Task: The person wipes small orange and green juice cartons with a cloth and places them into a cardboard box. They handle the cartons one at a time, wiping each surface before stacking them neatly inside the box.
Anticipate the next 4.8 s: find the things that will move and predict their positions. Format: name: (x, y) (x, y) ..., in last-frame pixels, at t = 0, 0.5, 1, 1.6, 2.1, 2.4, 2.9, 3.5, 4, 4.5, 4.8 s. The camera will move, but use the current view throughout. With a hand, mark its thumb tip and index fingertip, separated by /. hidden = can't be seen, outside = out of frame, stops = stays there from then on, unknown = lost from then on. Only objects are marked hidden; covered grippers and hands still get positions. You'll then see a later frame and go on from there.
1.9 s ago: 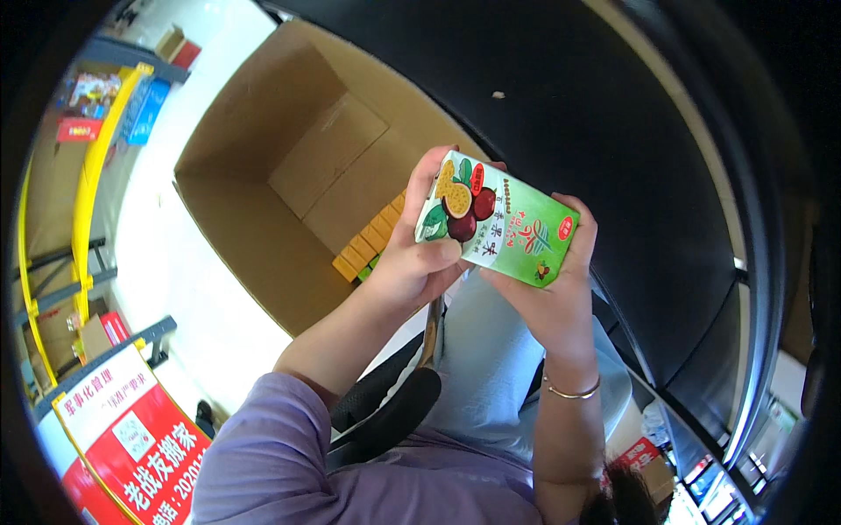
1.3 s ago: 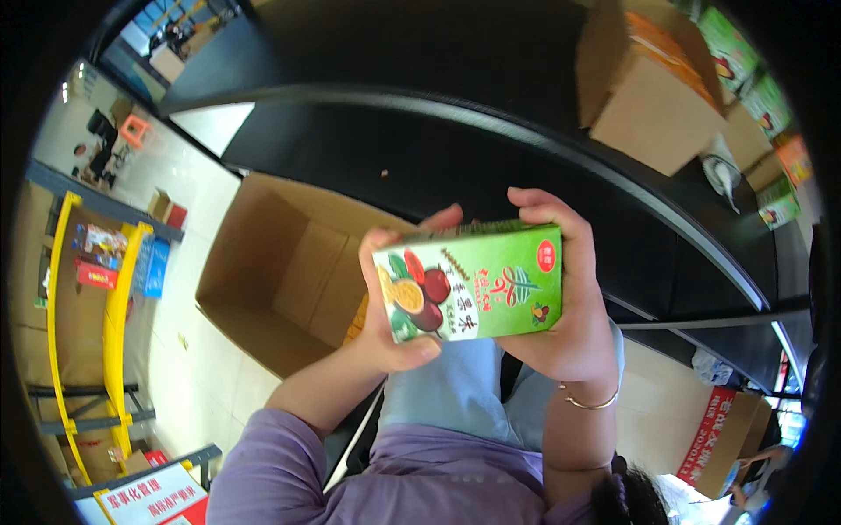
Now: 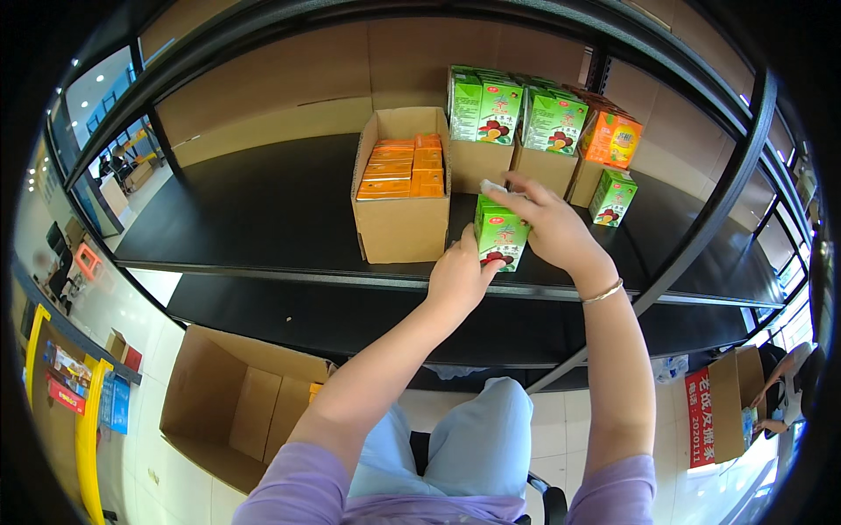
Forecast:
green passion fruit juice carton: (501, 232) (509, 233) (509, 233) (509, 233) (509, 233) (509, 233) (509, 233) (509, 233) (509, 233) (514, 228) (520, 222)
white cloth with checkered edge: (497, 188) (497, 188) (575, 252) (578, 264) (575, 335) (526, 333) (498, 331) (465, 333) (473, 391) (564, 235) (547, 229)
left hand: (500, 266)/(475, 230) (494, 297)/(494, 270) (562, 300)/(581, 263) (567, 286)/(574, 262) (557, 336)/(554, 314) (524, 308)/(520, 292) (494, 327)/(506, 301) (455, 323)/(472, 320) (467, 341)/(469, 330) (510, 253)/(482, 215) (519, 239)/(491, 210)
right hand: (531, 222)/(497, 192) (522, 243)/(523, 216) (601, 276)/(589, 258) (572, 301)/(595, 258) (601, 322)/(601, 313) (571, 343)/(579, 302) (527, 335)/(526, 316) (453, 378)/(448, 354) (487, 389)/(473, 364) (564, 239)/(564, 221) (555, 225)/(533, 208)

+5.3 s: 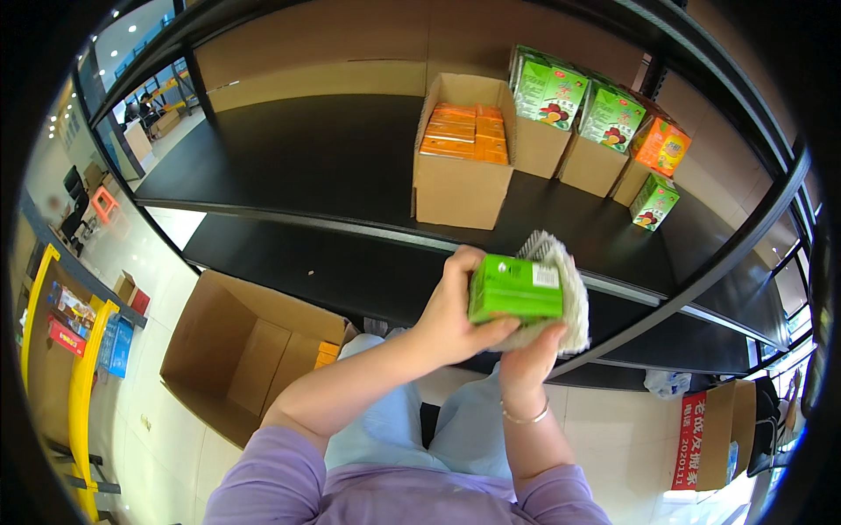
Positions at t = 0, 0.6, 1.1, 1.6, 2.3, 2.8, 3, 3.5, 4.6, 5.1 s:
green passion fruit juice carton: (516, 291) (433, 376) (412, 364) (419, 371) (419, 354) (417, 349) (416, 339) (410, 343) (429, 388) (423, 388)
white cloth with checkered edge: (557, 291) (483, 369) (410, 352) (471, 355) (438, 335) (431, 349) (425, 384) (424, 402) (441, 334) (426, 353)
left hand: (516, 324)/(484, 260) (447, 412)/(419, 351) (440, 389)/(414, 326) (436, 384)/(428, 347) (405, 330)/(425, 332) (392, 309)/(427, 321) (379, 300)/(427, 309) (374, 296)/(432, 307) (420, 329)/(447, 330) (433, 342)/(455, 335)
right hand: (566, 324)/(565, 268) (493, 404)/(489, 339) (408, 390)/(402, 334) (518, 382)/(464, 362) (432, 361)/(427, 315) (418, 396)/(404, 356) (409, 426)/(397, 397) (413, 429)/(406, 414) (442, 366)/(437, 312) (418, 401)/(407, 361)

